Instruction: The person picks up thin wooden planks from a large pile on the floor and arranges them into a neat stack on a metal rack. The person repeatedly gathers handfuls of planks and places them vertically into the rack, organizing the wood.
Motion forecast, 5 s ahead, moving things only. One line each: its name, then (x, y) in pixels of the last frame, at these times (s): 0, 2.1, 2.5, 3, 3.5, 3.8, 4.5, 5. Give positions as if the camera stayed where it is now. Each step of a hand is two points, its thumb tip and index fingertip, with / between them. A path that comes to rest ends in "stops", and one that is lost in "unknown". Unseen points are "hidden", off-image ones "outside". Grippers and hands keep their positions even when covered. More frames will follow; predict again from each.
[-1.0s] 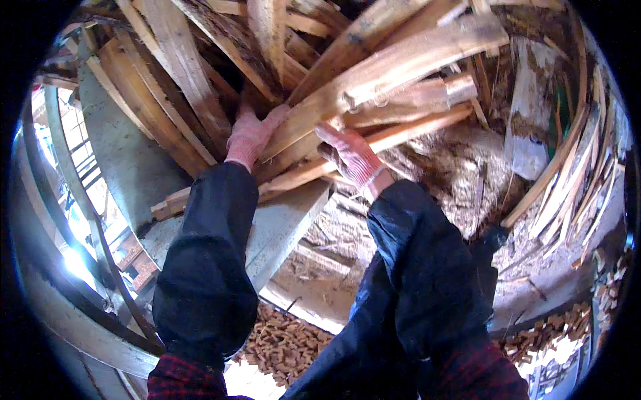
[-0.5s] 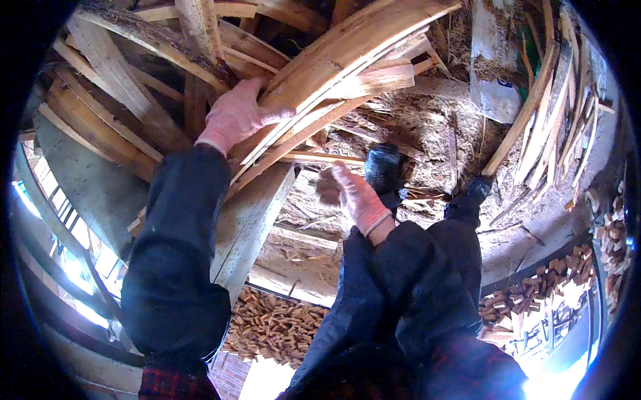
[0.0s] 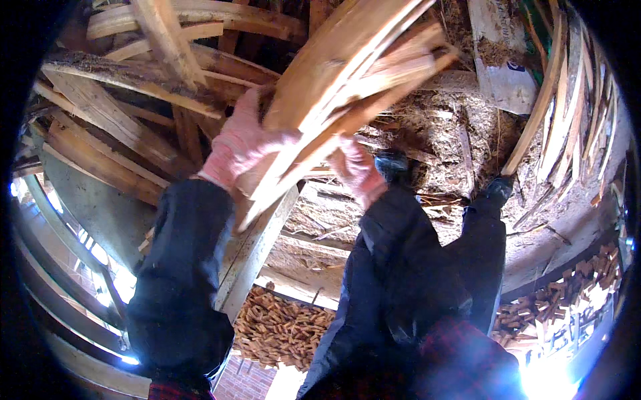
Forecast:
bundle of wooden planks: (330, 100) (442, 276) (441, 276) (458, 327) (541, 351) (543, 363) (590, 310) (591, 297)
left hand: (304, 140)/(267, 89) (458, 250)/(443, 238) (459, 266)/(443, 250) (471, 341)/(465, 315) outside/(543, 376) outside/(559, 370) (576, 307)/(571, 288) (548, 297)/(541, 288)
right hand: (349, 135)/(331, 119) (488, 245)/(452, 240) (483, 260)/(450, 252) (500, 345)/(479, 315) (519, 389)/(529, 362) (534, 390)/(545, 369) (574, 314)/(572, 309) (588, 285)/(593, 283)

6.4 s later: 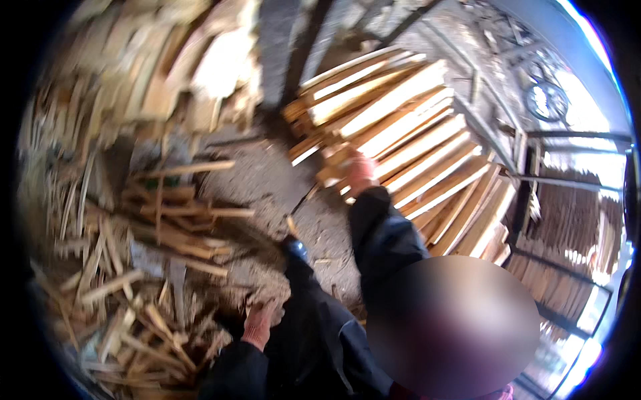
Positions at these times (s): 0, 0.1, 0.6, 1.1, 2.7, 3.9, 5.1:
dark narrow bark strip: hidden hidden (138, 319) (138, 319) (161, 233) (145, 301) (145, 301)
reddish wooden plank: (163, 339) (163, 339) (163, 339) (163, 339) (163, 339) (163, 339) (162, 283)
left hand: (276, 302)/(277, 299) (272, 309)/(273, 305) (251, 335)/(258, 336) (203, 355)/(208, 354) (200, 253)/(197, 249) (138, 346)/(131, 352) (171, 310)/(165, 313)
right hand: (344, 152)/(349, 154) (349, 164)/(353, 163) (317, 178)/(316, 167) (165, 332)/(170, 319) (256, 217)/(259, 208) (151, 296)/(138, 287) (182, 283)/(182, 282)

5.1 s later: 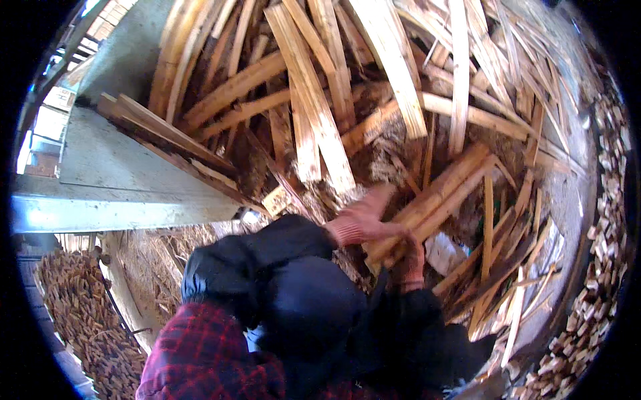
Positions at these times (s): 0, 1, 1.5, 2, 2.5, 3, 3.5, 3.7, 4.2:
reddish wooden plank: (431, 205) (426, 239) (426, 239) (426, 239) (426, 239) (426, 239) (426, 239) (426, 239) hidden
pair of knotty wooden planks: (311, 105) (434, 197) (427, 209) stops
thin tan wooden slat: (309, 35) (309, 35) (300, 3) (437, 137) (459, 283) hidden hidden hidden hidden
flat light wooden plank: (335, 62) (335, 62) (335, 62) (335, 62) (351, 41) (355, 66) (353, 96) (376, 134) (469, 203)
left hand: (397, 221)/(380, 180) (411, 227)/(398, 198) (343, 53)/(327, 53) (398, 255)/(405, 229) (364, 116)/(358, 114) (358, 113)/(356, 105) (338, 118)/(325, 112) (353, 161)/(342, 150) (340, 213)/(330, 174)
right hand: (412, 237)/(405, 227) (428, 229)/(420, 227) (414, 228)/(425, 243) (402, 200)/(402, 196) (495, 239)/(503, 237) (440, 235)/(448, 235) (424, 234)/(451, 231) (437, 228)/(461, 226) (425, 225)/(462, 221)

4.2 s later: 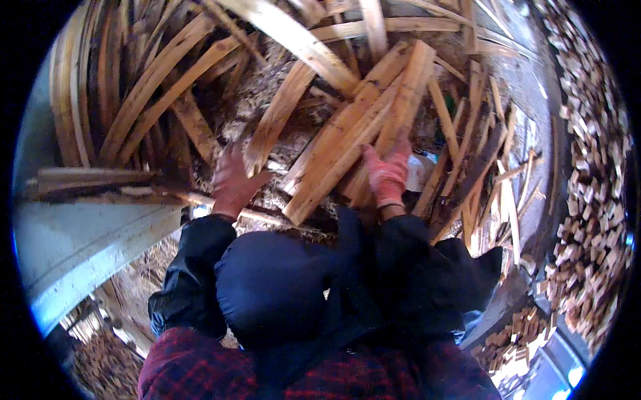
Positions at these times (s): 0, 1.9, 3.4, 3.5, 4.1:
bark-covered wooden slab: hidden hidden (405, 131) (406, 131) (443, 140)
thin pale wooden stick: hidden hidden (200, 6) (202, 0) outside
left hand: (271, 175)/(244, 141) (257, 27)/(257, 18) (192, 39)/(172, 32) (181, 30)/(169, 29) outside
right hand: (365, 150)/(405, 132) (369, 128)/(386, 105) (356, 144)/(362, 128) (363, 144)/(367, 130) (374, 147)/(384, 124)

